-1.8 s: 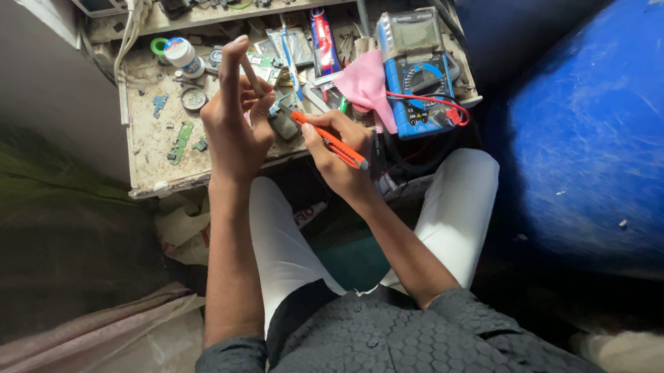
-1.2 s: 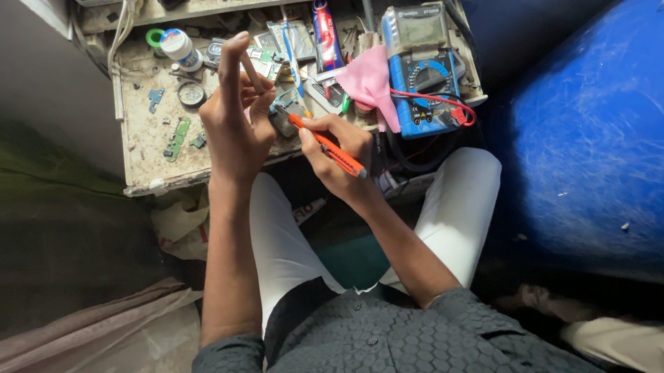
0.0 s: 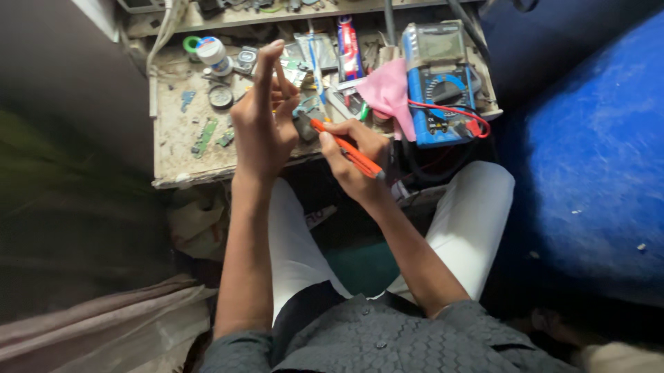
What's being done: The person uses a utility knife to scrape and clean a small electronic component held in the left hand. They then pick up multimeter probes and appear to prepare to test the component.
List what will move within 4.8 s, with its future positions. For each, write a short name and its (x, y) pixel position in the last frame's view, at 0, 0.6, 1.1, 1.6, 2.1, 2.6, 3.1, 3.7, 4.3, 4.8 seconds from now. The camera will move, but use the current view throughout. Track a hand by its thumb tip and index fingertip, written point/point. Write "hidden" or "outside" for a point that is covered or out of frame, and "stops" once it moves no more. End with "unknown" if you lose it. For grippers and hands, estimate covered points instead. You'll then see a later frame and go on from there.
thin brown stick tool: (281, 77) (279, 79) (282, 81) (281, 80) (280, 77) (281, 79) (280, 83) (272, 89) stops
left hand: (291, 97)/(272, 40) (290, 97)/(270, 41) (290, 99)/(273, 42) (290, 100)/(273, 43) (290, 98)/(271, 42) (291, 100)/(271, 41) (287, 102)/(271, 50) (282, 106)/(261, 63) (283, 103)/(253, 69) (282, 105)/(257, 69)

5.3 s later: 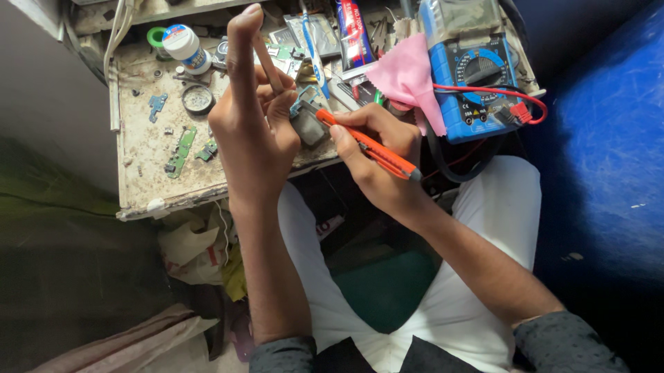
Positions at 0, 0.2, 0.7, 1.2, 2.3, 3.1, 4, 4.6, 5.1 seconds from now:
left hand: (285, 85)/(247, 28) (284, 88)/(250, 29) (289, 92)/(260, 24) (283, 89)/(247, 18) (284, 88)/(250, 21) (288, 89)/(255, 22) (288, 91)/(259, 18) stops

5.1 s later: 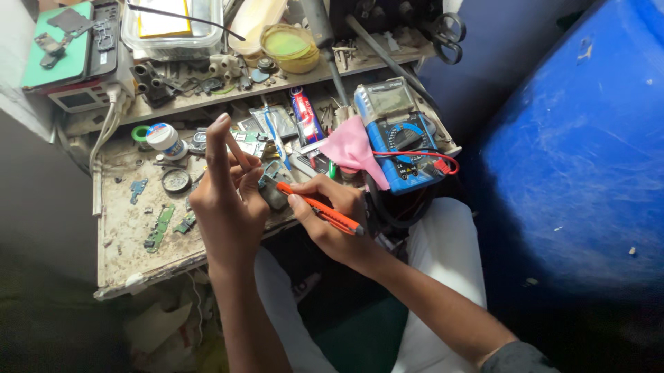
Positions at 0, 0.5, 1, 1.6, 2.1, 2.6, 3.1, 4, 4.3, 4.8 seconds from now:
left hand: (249, 169)/(220, 116) (250, 168)/(216, 114) (253, 171)/(216, 115) (248, 172)/(216, 118) (244, 170)/(214, 125) (244, 169)/(212, 126) (244, 169)/(213, 125) (240, 171)/(208, 119) (242, 172)/(207, 117) (248, 168)/(211, 120)

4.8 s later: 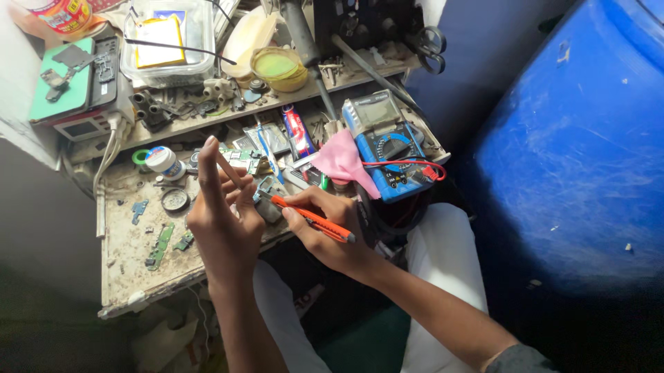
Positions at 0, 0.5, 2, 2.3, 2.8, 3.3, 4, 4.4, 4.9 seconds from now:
left hand: (248, 182)/(210, 139) (239, 178)/(208, 146) (224, 186)/(199, 149) (229, 184)/(196, 143) (231, 181)/(201, 146) (232, 178)/(201, 146) (224, 188)/(200, 146) (229, 185)/(200, 145) (223, 185)/(199, 150)

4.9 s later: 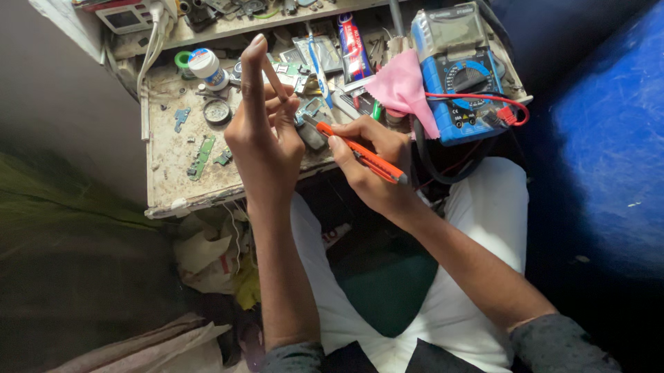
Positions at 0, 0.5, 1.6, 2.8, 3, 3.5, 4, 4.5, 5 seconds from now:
left hand: (273, 102)/(254, 50) (276, 104)/(259, 52) (287, 111)/(253, 54) (291, 106)/(250, 54) (288, 112)/(253, 57) (293, 104)/(251, 67) (283, 104)/(250, 73) (285, 103)/(251, 73) (289, 103)/(252, 67)

